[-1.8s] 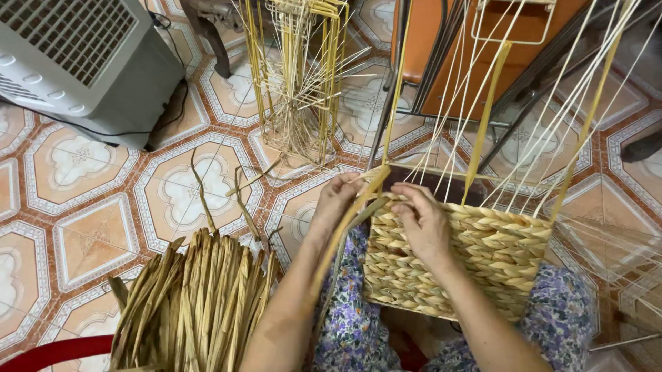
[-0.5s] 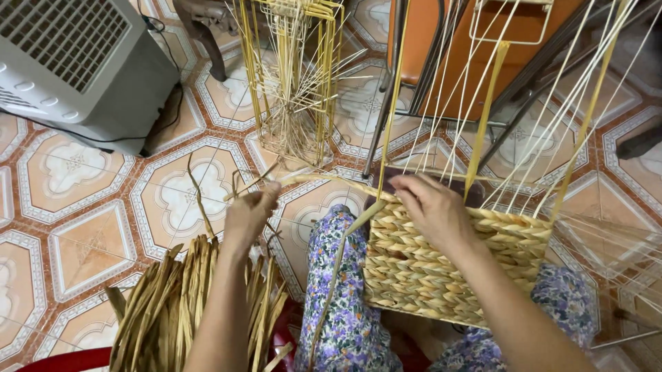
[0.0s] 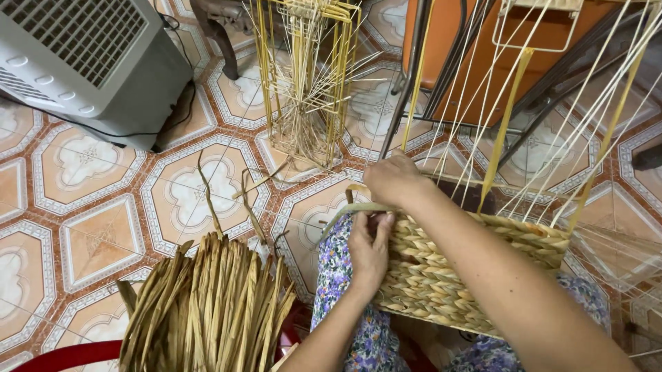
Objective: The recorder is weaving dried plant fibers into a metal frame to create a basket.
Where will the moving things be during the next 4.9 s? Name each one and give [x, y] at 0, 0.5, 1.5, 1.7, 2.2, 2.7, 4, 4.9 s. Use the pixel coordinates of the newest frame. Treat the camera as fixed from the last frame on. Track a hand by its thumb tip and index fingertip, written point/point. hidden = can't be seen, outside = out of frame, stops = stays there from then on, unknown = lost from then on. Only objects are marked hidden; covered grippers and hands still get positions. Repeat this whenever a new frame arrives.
metal basket frame with woven panel: [471, 243] [479, 244] [478, 247] [476, 250] [481, 252] [478, 246] [478, 244] [473, 249]
golden dried fiber strand: [357, 188] [338, 173] [375, 173] [365, 177] [360, 184] [352, 206] [445, 157] [573, 248]
greenish-brown dried fiber strand: [341, 215] [352, 193] [417, 167] [409, 182] [416, 202] [402, 258] [406, 271] [452, 234]
left hand: [389, 215]/[383, 211] [381, 193]/[384, 191] [396, 188]/[398, 186] [397, 193]/[387, 197] [402, 202]/[405, 184] [407, 197]/[405, 188] [416, 200]/[423, 190] [413, 201]/[416, 195]
right hand: [381, 189]/[380, 188] [371, 182]/[375, 180] [418, 192]/[427, 184] [406, 208]/[412, 193] [409, 226]/[406, 219] [392, 327]/[384, 338] [460, 215]/[468, 208] [450, 218]/[444, 221]

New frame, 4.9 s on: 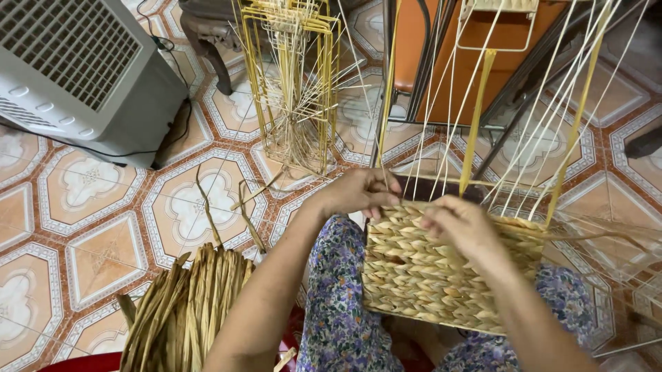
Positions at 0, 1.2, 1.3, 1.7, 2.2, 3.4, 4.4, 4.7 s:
golden dried fiber strand: [548, 236] [430, 224] [432, 226] [424, 220] [426, 185] [448, 212] [537, 259] [447, 224]
greenish-brown dried fiber strand: [434, 229] [430, 201] [430, 205] [468, 203] [531, 233] [453, 230] [487, 186] [480, 192]
left hand: [394, 200]/[397, 194] [411, 197]/[419, 187] [408, 185]/[411, 191] [408, 189]/[404, 171] [415, 189]/[406, 187] [414, 184]/[418, 191] [423, 196]/[421, 199] [422, 202]/[414, 195]
right hand: [432, 214]/[428, 218] [442, 217]/[447, 204] [447, 217]/[452, 215] [427, 239]/[434, 225] [440, 196]/[441, 185] [474, 223]/[484, 223] [444, 191]/[441, 189] [458, 202]/[450, 197]

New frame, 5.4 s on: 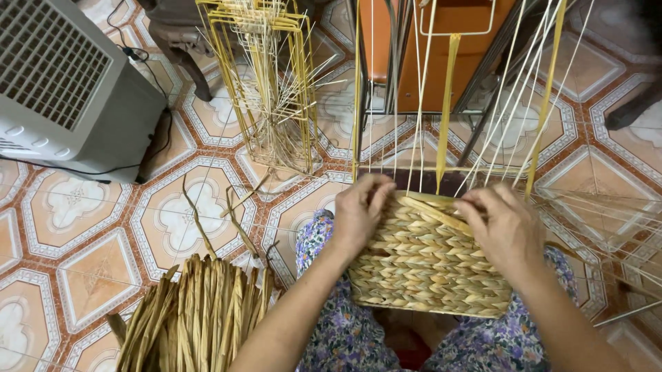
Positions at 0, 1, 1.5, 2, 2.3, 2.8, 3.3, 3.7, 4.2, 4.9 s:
golden dried fiber strand: [440, 216] [471, 164] [469, 195] [460, 207] [452, 213] [448, 211] [446, 206] [455, 212] [460, 215] [483, 171]
greenish-brown dried fiber strand: [440, 200] [444, 220] [462, 236] [448, 221] [450, 197] [434, 175] [448, 183] [461, 202] [490, 206] hidden
left hand: [391, 188]/[390, 181] [414, 185]/[414, 190] [431, 201]/[434, 192] [409, 192]/[414, 179] [434, 204]/[429, 194] [430, 191]/[424, 185] [431, 186]/[432, 187] [428, 193]/[424, 194] [426, 217]/[453, 188] [447, 193]/[441, 187]
right hand: [452, 211]/[466, 206] [482, 173]/[474, 176] [470, 205]/[472, 190] [466, 230]/[472, 223] [464, 197]/[469, 193] [458, 192]/[450, 183] [456, 187]/[458, 184] [489, 198]/[496, 191] [482, 231]/[488, 226] [465, 193]/[473, 189]

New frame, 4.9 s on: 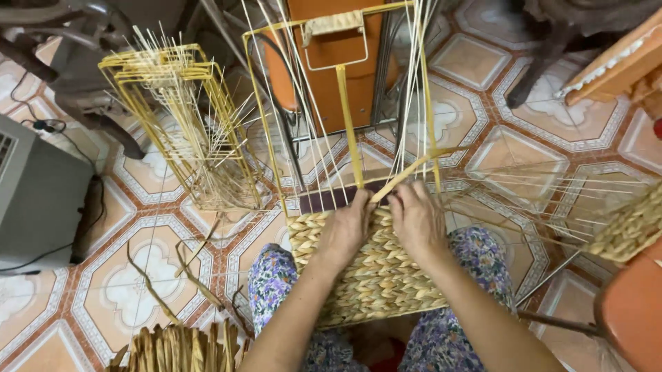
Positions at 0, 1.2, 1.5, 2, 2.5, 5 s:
metal basket frame with woven panel: [370, 243] [367, 243] [388, 244] [385, 244] [375, 243] [372, 243]
golden dried fiber strand: [398, 179] [414, 201] [419, 207] [402, 199] [409, 213] hidden
left hand: [373, 206]/[367, 202] [369, 196]/[371, 199] [394, 214]/[396, 211] [395, 201]/[393, 198] [391, 203]/[394, 203] [223, 320]/[228, 313]
right hand: [389, 202]/[396, 196] [403, 220]/[388, 206] [406, 209]/[401, 200] [407, 196]/[414, 187] [416, 206]/[423, 194] [431, 212]/[429, 204]

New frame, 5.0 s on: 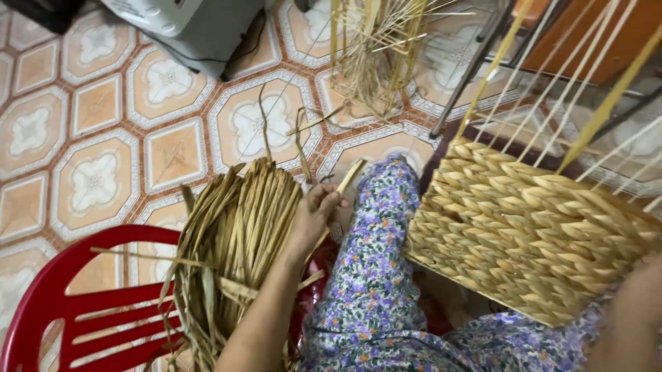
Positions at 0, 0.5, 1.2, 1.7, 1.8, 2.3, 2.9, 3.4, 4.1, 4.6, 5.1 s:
metal basket frame with woven panel: [528, 217] [563, 222] [586, 228] [578, 227] [573, 226] [568, 230] [568, 225] [570, 229] [576, 228] [576, 233] [577, 227]
pale dried fiber strand: [336, 193] [623, 259] outside [633, 210] [627, 219] [634, 218] outside outside outside outside outside
left hand: [335, 195]/[340, 193] [596, 250]/[600, 242] [638, 202]/[637, 200] [637, 219]/[638, 217] [643, 210]/[635, 207] [639, 195]/[639, 196] [646, 202]/[630, 205] [641, 207]/[635, 208] [648, 209]/outside outside/[637, 209] outside
right hand: [649, 231]/[651, 220] outside outside [626, 214]/[627, 210] [623, 212]/[640, 208] [652, 243]/[653, 242] [661, 207]/[656, 198] outside outside outside outside

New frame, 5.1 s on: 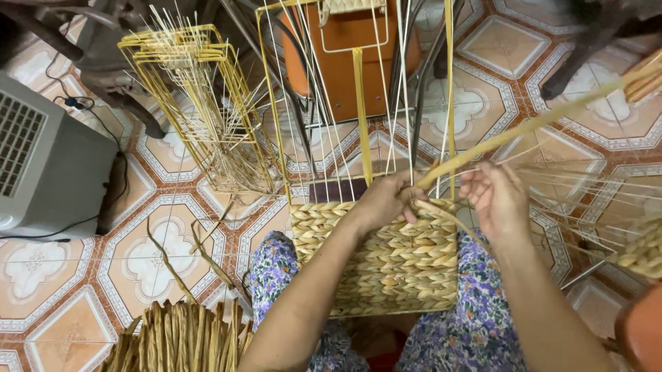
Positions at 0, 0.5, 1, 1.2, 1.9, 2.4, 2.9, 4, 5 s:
pale dried fiber strand: [507, 134] [442, 197] [447, 200] [442, 209] [469, 231] [479, 256] [482, 255] [473, 151] [456, 195]
left hand: [422, 191]/[427, 188] [430, 196]/[433, 192] [422, 186]/[420, 181] [427, 188]/[426, 185] [432, 191]/[428, 190] [435, 192]/[439, 193] [427, 193]/[429, 181] [447, 196]/[438, 193] [436, 180]/[435, 188]
right hand: [478, 170]/[471, 168] [447, 198]/[454, 180] [451, 206]/[464, 199] [450, 222]/[458, 218] [448, 188]/[447, 185] [472, 194]/[470, 180] [478, 202]/[481, 196] [461, 196]/[453, 189] [467, 182]/[460, 180]

